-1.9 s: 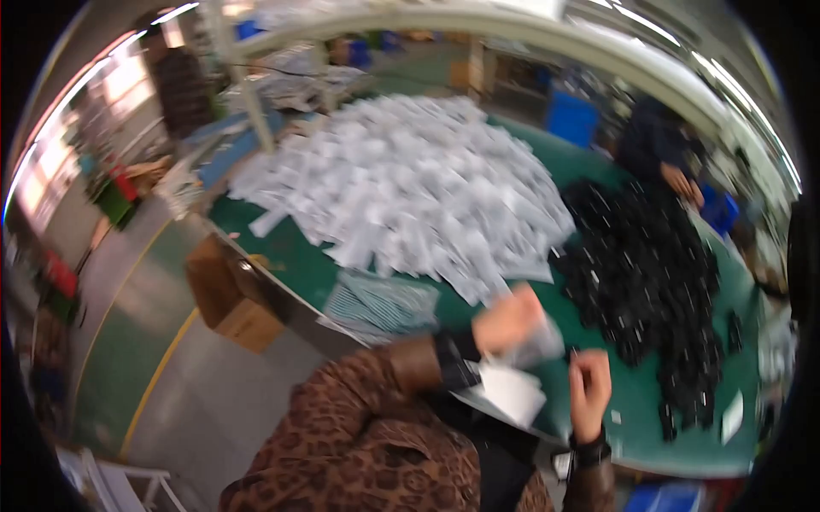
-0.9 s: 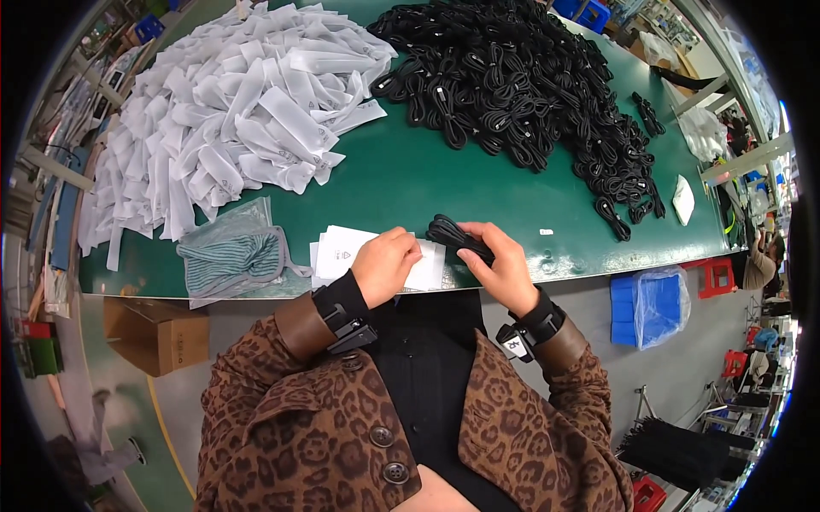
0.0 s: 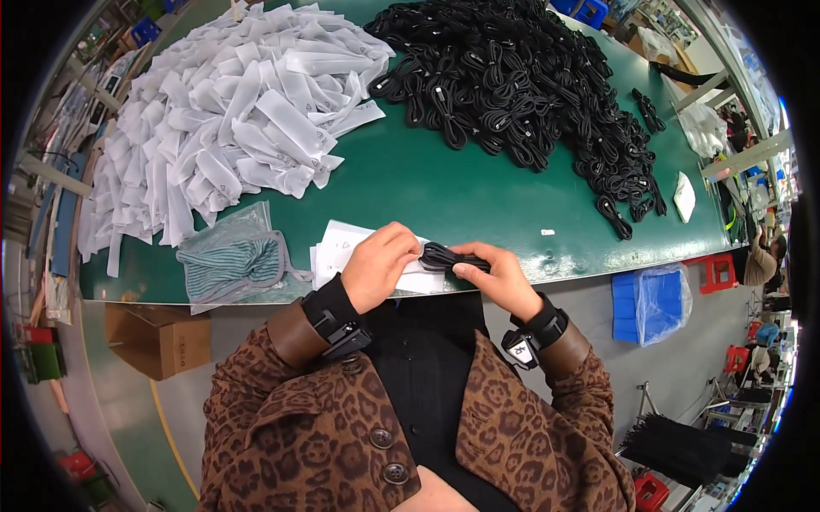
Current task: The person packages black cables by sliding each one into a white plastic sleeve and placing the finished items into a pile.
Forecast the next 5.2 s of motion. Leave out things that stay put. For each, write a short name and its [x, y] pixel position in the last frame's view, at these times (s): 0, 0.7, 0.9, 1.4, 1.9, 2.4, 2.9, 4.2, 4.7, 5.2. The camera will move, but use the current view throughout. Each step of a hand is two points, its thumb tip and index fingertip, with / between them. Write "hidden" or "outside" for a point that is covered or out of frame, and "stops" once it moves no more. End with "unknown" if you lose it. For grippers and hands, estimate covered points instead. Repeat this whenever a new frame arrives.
coiled black cable: [452, 260] [444, 266] [451, 258] [446, 230] hidden hidden hidden hidden hidden hidden
white plastic sleeve: [369, 250] [369, 229] [375, 246] [415, 253] [327, 134] [293, 126] [293, 126] [293, 126] [293, 126] hidden
coiled black cable: hidden hidden hidden hidden hidden [519, 157] [467, 239] [449, 256] [419, 222] hidden
white plastic sleeve: hidden hidden hidden [382, 263] [382, 263] [382, 263] [379, 263] [369, 228] [403, 226] [335, 127]
left hand: [411, 255]/[412, 251] [407, 256]/[406, 250] [412, 257]/[411, 252] [415, 235]/[411, 231] [298, 115]/[314, 113] [276, 131]/[273, 120] [418, 266]/[414, 259] [420, 254]/[419, 249] [409, 203]/[411, 203] [262, 186]/[251, 169]
right hand: [455, 272]/[450, 247] [455, 275]/[443, 257] [452, 268]/[446, 247] [446, 241]/[448, 217] [493, 139]/[497, 115] [512, 173]/[520, 155] [477, 255]/[477, 227] [451, 259]/[445, 245] [429, 236]/[434, 210] [491, 177]/[492, 158]

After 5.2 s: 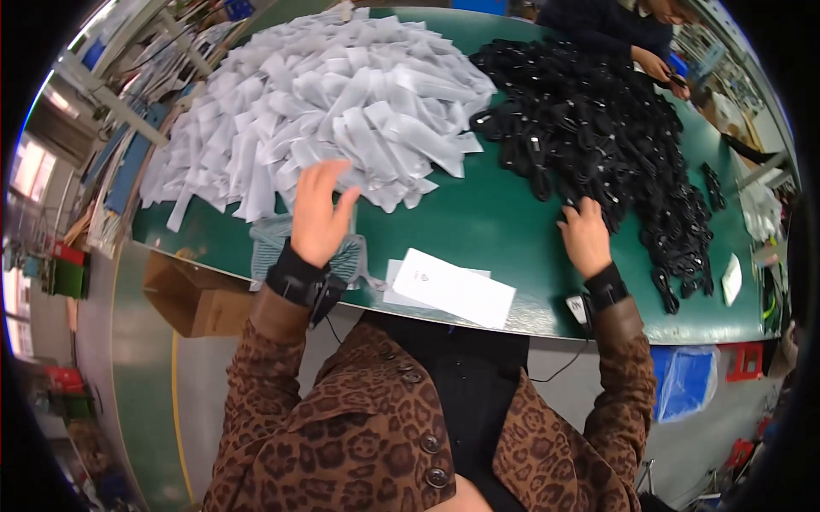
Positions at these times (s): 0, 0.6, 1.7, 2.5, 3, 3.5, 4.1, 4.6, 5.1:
coiled black cable: [573, 207] [557, 258] [521, 306] [514, 267] [490, 232] hidden hidden hidden hidden
white plastic sleeve: [455, 288] [455, 288] [445, 288] [488, 277] [484, 246] [463, 197] hidden hidden hidden
coiled black cable: hidden hidden [538, 177] [538, 177] [538, 177] [540, 197] [541, 218] [532, 287] [518, 313]
white plastic sleeve: hidden hidden hidden hidden [479, 291] [479, 291] [453, 287] [454, 288] [461, 272]
left hand: [353, 188]/[346, 170] [322, 258]/[313, 258] [482, 296]/[481, 293] [493, 271]/[490, 269] [483, 204]/[486, 206] [428, 148]/[439, 147] [486, 307]/[485, 297] [484, 297]/[480, 294] [482, 293]/[484, 289]
right hand: [562, 226]/[565, 209] [563, 265]/[560, 248] [525, 317]/[525, 297] [522, 284]/[518, 260] [510, 238]/[512, 210] [519, 214]/[518, 196] [540, 241]/[550, 224] [536, 301]/[546, 288] [526, 321]/[534, 311]

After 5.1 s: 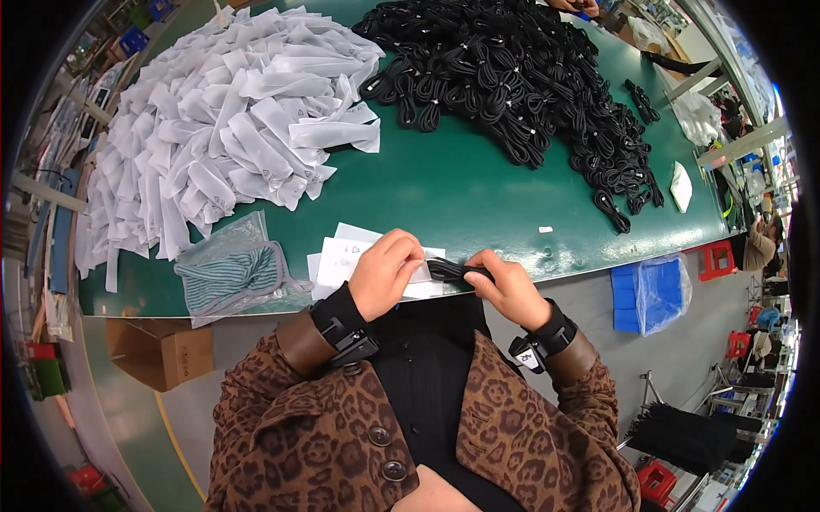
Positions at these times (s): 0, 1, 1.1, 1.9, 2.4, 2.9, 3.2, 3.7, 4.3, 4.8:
white plastic sleeve: [378, 248] [403, 203] [393, 188] hidden hidden hidden hidden hidden hidden hidden
coiled black cable: hidden hidden hidden [487, 207] [459, 261] [478, 251] [449, 254] [438, 257] [459, 249] [441, 263]
white plastic sleeve: hidden [392, 268] [392, 268] [379, 266] [374, 262] [374, 261] [368, 260] stops
left hand: [414, 261]/[414, 257] [382, 184]/[391, 177] [364, 165]/[378, 159] [423, 273]/[417, 266] [412, 263]/[411, 261] [412, 266]/[409, 261] [435, 263]/[432, 245] [426, 249]/[419, 240] [412, 255]/[406, 252] [410, 253]/[409, 251]
right hand: [469, 277]/[474, 265] [451, 214]/[447, 190] [466, 194]/[464, 171] [502, 217]/[500, 200] [468, 274]/[471, 252] [468, 265]/[474, 253] [467, 262]/[464, 239] [454, 269]/[450, 245] [464, 257]/[465, 240] [452, 270]/[451, 254]

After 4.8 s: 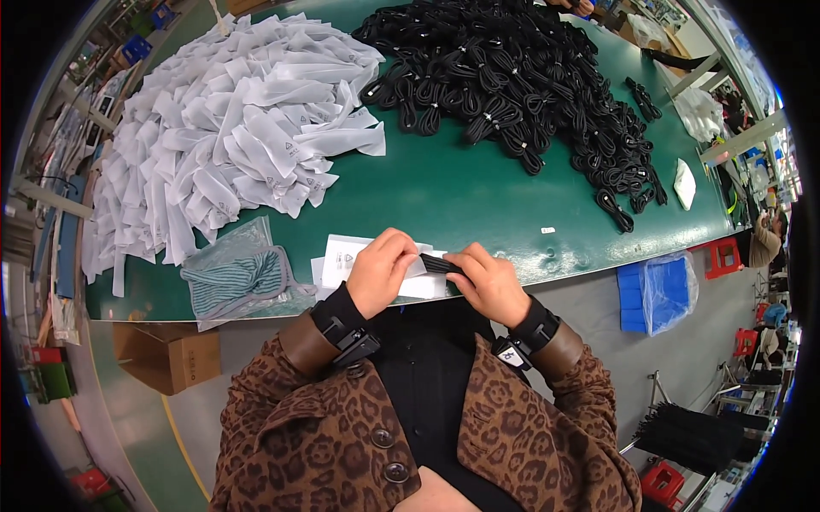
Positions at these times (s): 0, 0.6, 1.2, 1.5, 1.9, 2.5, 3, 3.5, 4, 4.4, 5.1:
coiled black cable: [443, 266] [439, 227] hidden hidden hidden hidden hidden hidden hidden hidden hidden
white plastic sleeve: [372, 260] [413, 245] [294, 129] hidden hidden hidden hidden hidden hidden hidden hidden
heap of black cables: [506, 77] [506, 77] [506, 77] [509, 64] [509, 64] [521, 84] [515, 95] stops
coiled black cable: hidden hidden hidden hidden hidden hidden [441, 183] [458, 229] [452, 266] [456, 266] [454, 235]
white plastic sleeve: hidden [388, 274] [388, 274] [388, 274] [388, 274] [388, 274] [381, 268] [383, 266] [377, 263] stops
left hand: [412, 257]/[411, 254] [419, 228]/[413, 225] [293, 118]/[268, 91] [339, 183]/[353, 143] [313, 156]/[330, 136] [321, 179]/[327, 151] [419, 286]/[421, 265] [426, 266]/[419, 265] [415, 257]/[411, 255] [415, 261]/[412, 260] [408, 255]/[404, 254]
right hand: [454, 273]/[452, 258] [440, 241]/[444, 218] [470, 161]/[468, 145] [428, 126]/[419, 97] [403, 116]/[390, 91] [475, 197]/[458, 178] [465, 202]/[456, 181] [478, 249]/[473, 225] [485, 287]/[469, 262] [482, 284]/[467, 262] [465, 243]/[468, 225]

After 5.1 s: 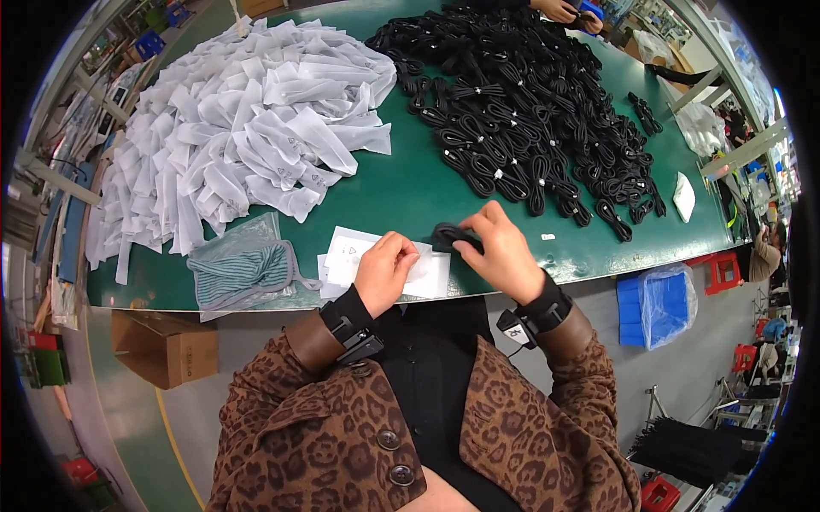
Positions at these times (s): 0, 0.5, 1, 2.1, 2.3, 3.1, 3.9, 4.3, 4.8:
coiled black cable: [456, 238] [456, 257] [450, 264] hidden hidden hidden hidden hidden hidden
coiled black cable: hidden hidden hidden [506, 202] [493, 205] [477, 244] [457, 270] [459, 270] [447, 270]
white plastic sleeve: hidden hidden hidden [393, 267] [393, 267] [386, 268] [381, 267] [376, 268] [374, 263]
left hand: [411, 257]/[407, 255] [408, 253]/[406, 251] [422, 255]/[419, 251] [258, 279]/[251, 270] [253, 273]/[248, 271] [429, 279]/[429, 268] [422, 269]/[419, 266] [420, 274]/[418, 268] [407, 264]/[405, 261]
right hand: [467, 246]/[470, 228] [473, 273]/[479, 263] [453, 268]/[449, 255] [515, 214]/[513, 189] [505, 218]/[502, 192] [485, 258]/[478, 227] [469, 285]/[457, 259] [470, 284]/[459, 258] [460, 284]/[444, 259]

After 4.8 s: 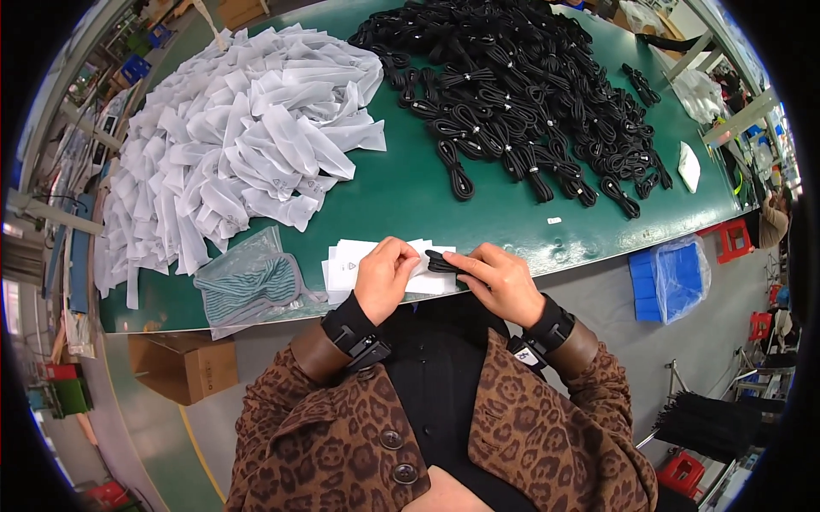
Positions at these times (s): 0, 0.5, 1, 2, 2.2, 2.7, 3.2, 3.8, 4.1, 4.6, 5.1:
coiled black cable: [452, 264] [463, 274] [436, 240] hidden hidden hidden hidden hidden hidden hidden hidden
white plastic sleeve: [379, 262] [386, 262] [409, 249] [305, 137] [305, 137] [305, 137] [305, 137] hidden hidden hidden hidden
coiled black cable: [455, 170] [455, 170] [455, 170] [466, 225] [466, 252] [464, 276] hidden hidden hidden hidden hidden
white plastic sleeve: hidden hidden hidden [392, 267] [389, 266] [400, 242] [404, 201] [309, 137] stops
coiled black cable: hidden hidden hidden hidden hidden hidden hidden [507, 219] [505, 225] [466, 271] [465, 268]
white plastic sleeve: hidden hidden hidden hidden hidden hidden [405, 270] [394, 267] [394, 265] [386, 264] [399, 251]
left hand: [412, 260]/[410, 258] [423, 273]/[422, 270] [418, 228]/[414, 227] [434, 271]/[431, 267] [428, 266]/[425, 262] [436, 267]/[434, 265] [371, 176]/[373, 173] [436, 276]/[433, 265] [434, 268]/[425, 264] [427, 260]/[423, 257] [439, 264]/[437, 258]
right hand: [467, 276]/[449, 253] [460, 268]/[448, 266] [443, 255]/[437, 231] [477, 234]/[477, 217] [474, 262]/[474, 243] [470, 271]/[468, 259] [483, 222]/[479, 194] [515, 223]/[508, 207] [509, 237]/[508, 218] [480, 283]/[472, 260] [469, 271]/[459, 256]

